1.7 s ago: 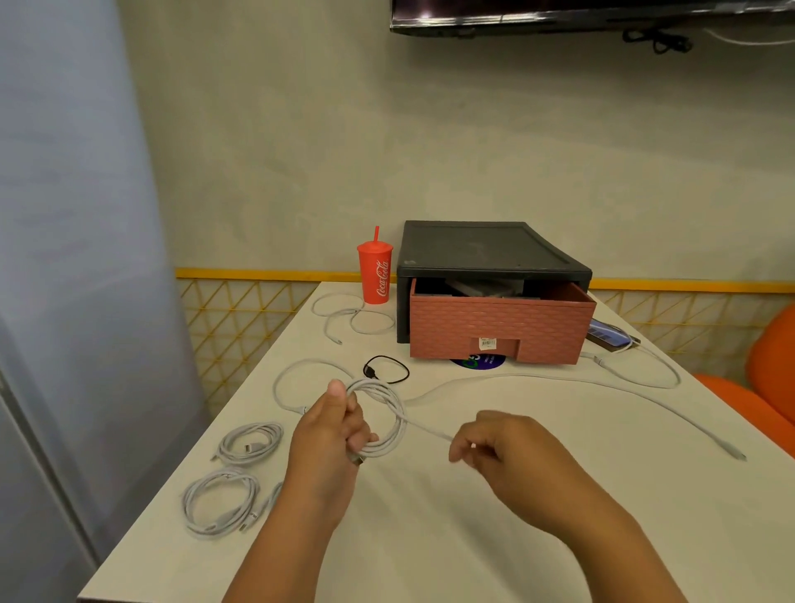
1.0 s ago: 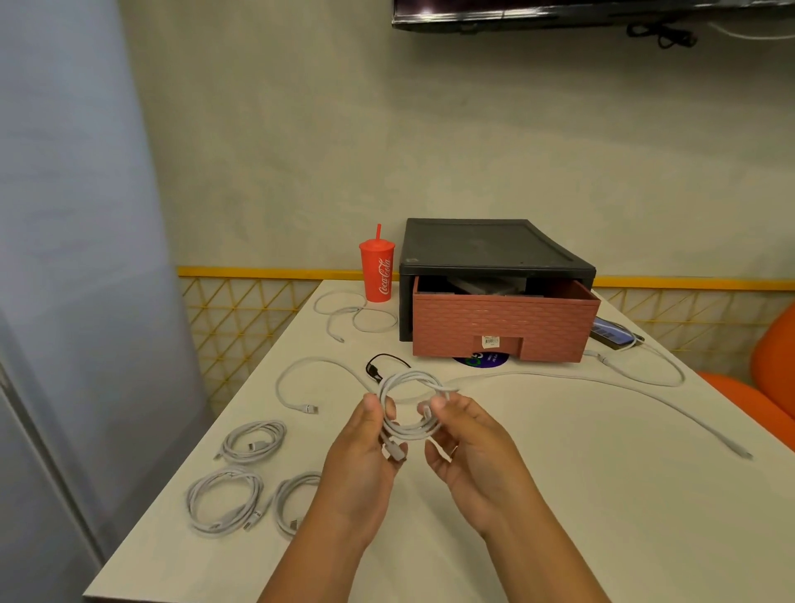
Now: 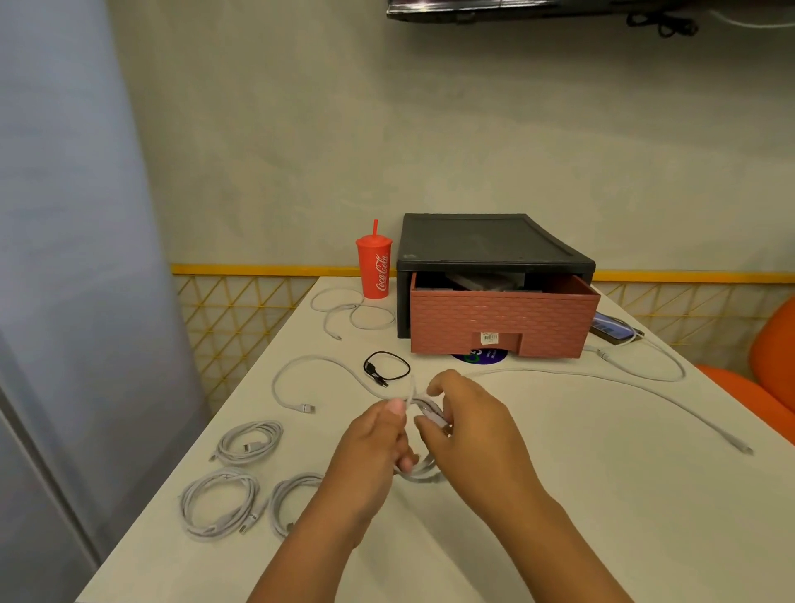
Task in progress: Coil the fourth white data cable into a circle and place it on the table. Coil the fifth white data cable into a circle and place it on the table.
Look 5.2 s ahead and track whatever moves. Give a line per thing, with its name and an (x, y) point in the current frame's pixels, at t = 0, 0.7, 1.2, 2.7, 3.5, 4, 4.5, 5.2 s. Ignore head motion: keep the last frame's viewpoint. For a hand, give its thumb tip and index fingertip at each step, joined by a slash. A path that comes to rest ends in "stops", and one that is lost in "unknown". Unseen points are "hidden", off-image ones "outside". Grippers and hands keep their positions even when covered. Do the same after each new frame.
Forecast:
white data cable: (422, 438) (391, 407) (408, 403) (427, 440) (379, 422) (330, 442) (323, 446) (323, 446)
left hand: (395, 393)/(408, 433) (349, 371)/(369, 400) (373, 383)/(397, 389) (417, 423)/(420, 399) (346, 403)/(352, 392) (305, 418)/(313, 425) (284, 383)/(298, 392) (307, 400)/(306, 410)
right hand: (418, 401)/(422, 384) (414, 413)/(437, 425) (437, 415)/(447, 381) (426, 403)/(421, 404) (374, 466)/(393, 378) (331, 461)/(338, 421) (355, 448)/(360, 410) (399, 440)/(408, 408)

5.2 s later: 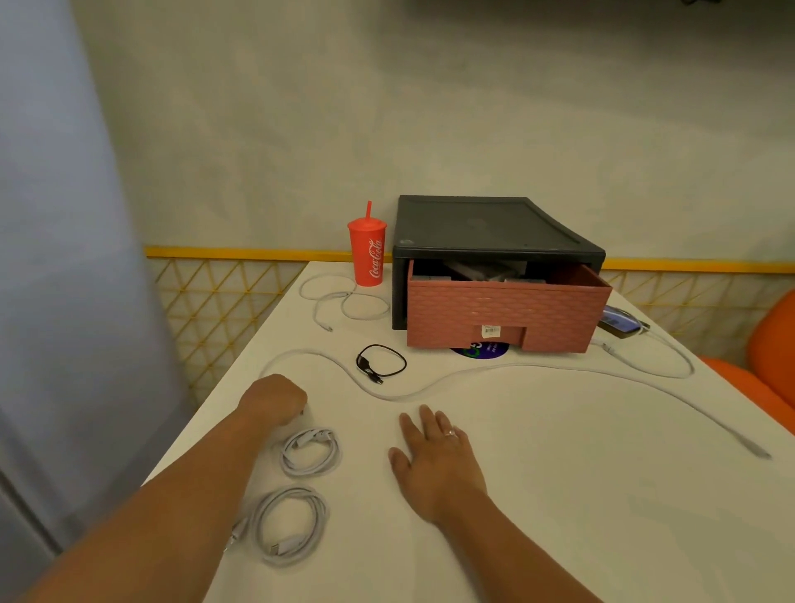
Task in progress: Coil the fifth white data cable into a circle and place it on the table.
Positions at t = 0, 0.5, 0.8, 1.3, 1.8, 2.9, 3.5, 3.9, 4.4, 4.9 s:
white data cable: (491, 366) (497, 368) (494, 371) (422, 436) (501, 316) (419, 411) (388, 372) (314, 361) (336, 388) (394, 416)
left hand: (295, 400)/(293, 409) (337, 374)/(323, 348) (358, 357)/(369, 349) (355, 258)/(384, 234) (417, 379)/(452, 412) (419, 405)/(428, 415) (368, 396)/(339, 409) (283, 338)/(297, 333) (342, 363)/(353, 350) (393, 399)/(389, 439)
right hand: (395, 444)/(405, 408) (400, 440)/(412, 400) (420, 443)/(427, 392) (410, 455)/(402, 472) (597, 333)/(540, 338) (424, 446)/(416, 450) (487, 360)/(486, 367) (487, 416)/(488, 432) (422, 480)/(420, 503) (444, 383)/(448, 402)

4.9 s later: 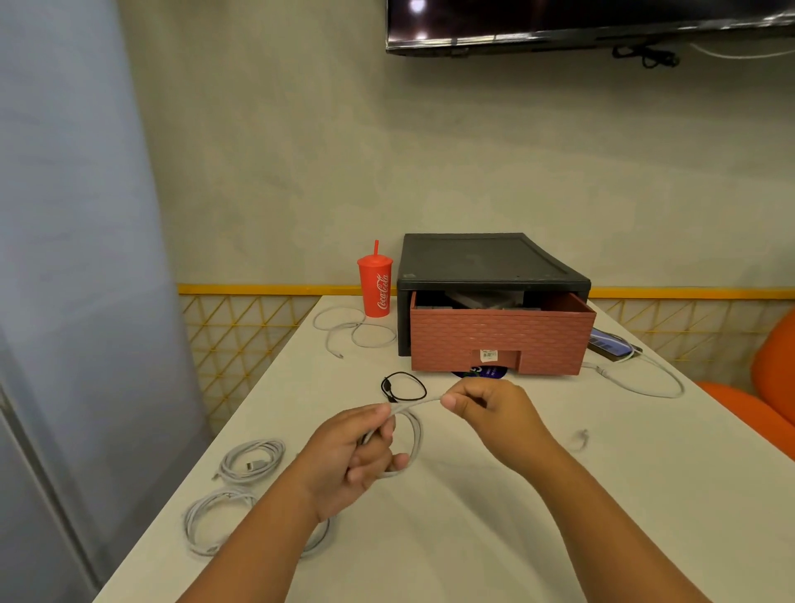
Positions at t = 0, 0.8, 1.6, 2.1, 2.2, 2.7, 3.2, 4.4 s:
white data cable: (400, 435) (414, 428) (346, 393) (316, 377) (319, 377) (380, 444) (420, 445) (422, 447)
left hand: (393, 405)/(389, 437) (384, 406)/(409, 419) (320, 374)/(337, 388) (281, 368)/(300, 373) (286, 368)/(305, 373) (381, 399)/(388, 419) (395, 389)/(420, 428) (404, 395)/(423, 425)
right hand: (439, 394)/(442, 410) (429, 404)/(404, 401) (523, 392)/(517, 392) (474, 476)/(476, 487) (467, 504)/(463, 514) (384, 444)/(375, 472) (438, 353)/(430, 371) (475, 364)/(480, 383)

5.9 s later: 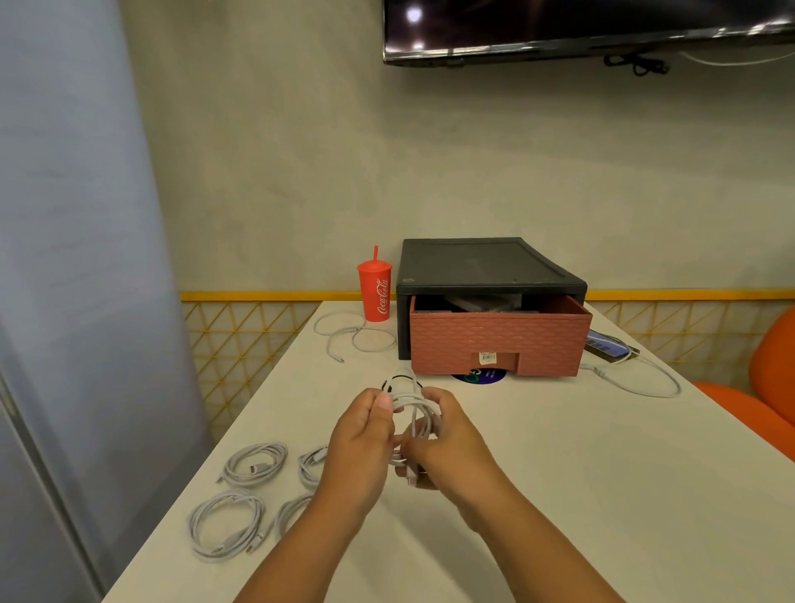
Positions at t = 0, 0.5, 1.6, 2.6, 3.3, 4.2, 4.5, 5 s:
white data cable: (412, 425) (402, 431) (412, 420) (422, 454) (414, 445) (422, 427) (420, 418) (402, 416)
left hand: (386, 391)/(403, 418) (370, 383)/(388, 360) (383, 386)/(406, 407) (402, 436)/(414, 411) (393, 431)/(393, 433) (406, 445)/(405, 437) (400, 437)/(405, 425) (371, 410)/(383, 419)
right hand: (401, 444)/(401, 394) (420, 445)/(403, 416) (423, 395)/(410, 388) (431, 422)/(433, 423) (425, 424)/(450, 439) (432, 427)/(435, 442) (432, 428)/(423, 441) (442, 400)/(447, 422)

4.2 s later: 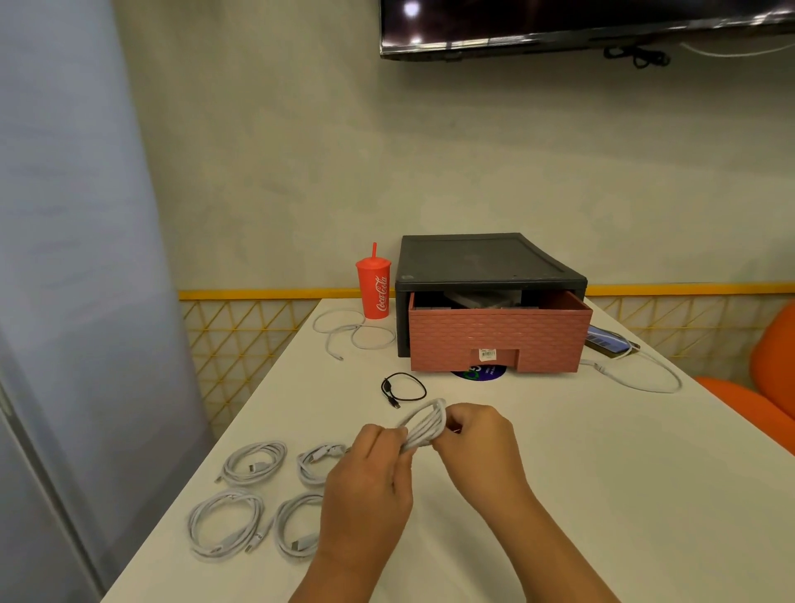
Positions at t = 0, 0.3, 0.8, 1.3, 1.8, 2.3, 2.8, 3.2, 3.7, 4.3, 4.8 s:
white data cable: (421, 425) (419, 416) (400, 414) (405, 420) (412, 445) (401, 429) (417, 438) (407, 440) (399, 434) (417, 454) (423, 479)
left hand: (405, 443)/(404, 435) (398, 435)/(404, 423) (370, 408)/(382, 417) (381, 411)/(397, 412) (387, 413)/(406, 438) (370, 405)/(389, 425) (392, 415)/(417, 432) (395, 432)/(413, 418) (382, 426)/(399, 414) (405, 458)/(409, 439) (419, 453)/(425, 433)
right hand: (432, 425)/(434, 440) (431, 426)/(422, 439) (441, 397)/(446, 419) (431, 413)/(407, 390) (437, 406)/(411, 402) (428, 417)/(422, 394) (433, 430)/(418, 406) (441, 428)/(428, 415) (462, 408)/(458, 396) (439, 443)/(425, 390) (429, 450)/(414, 388)

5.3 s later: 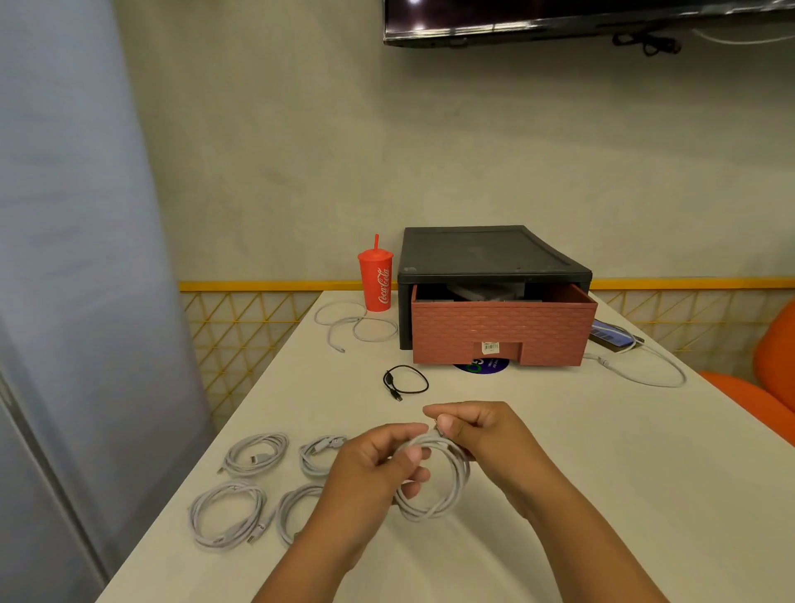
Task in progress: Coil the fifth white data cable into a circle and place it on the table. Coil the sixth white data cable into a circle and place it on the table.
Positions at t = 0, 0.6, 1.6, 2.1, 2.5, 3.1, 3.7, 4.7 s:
white data cable: (431, 474) (384, 446) (403, 461) stops
white data cable: (353, 321) (353, 321) (353, 321) (353, 321) (353, 321) (353, 321) (356, 321) (364, 202)
left hand: (415, 447)/(428, 431) (368, 419)/(372, 406) (390, 449)/(394, 435) (397, 463)/(398, 421) (372, 405)/(374, 383) (360, 350)/(354, 335) (367, 331)/(363, 337) (296, 129)/(312, 139)
right hand: (434, 418)/(419, 408) (407, 430)/(415, 399) (390, 482)/(396, 452) (385, 477)/(396, 445) (429, 422)/(442, 402) (437, 390)/(454, 369) (438, 390)/(457, 370) (422, 335)/(458, 310)

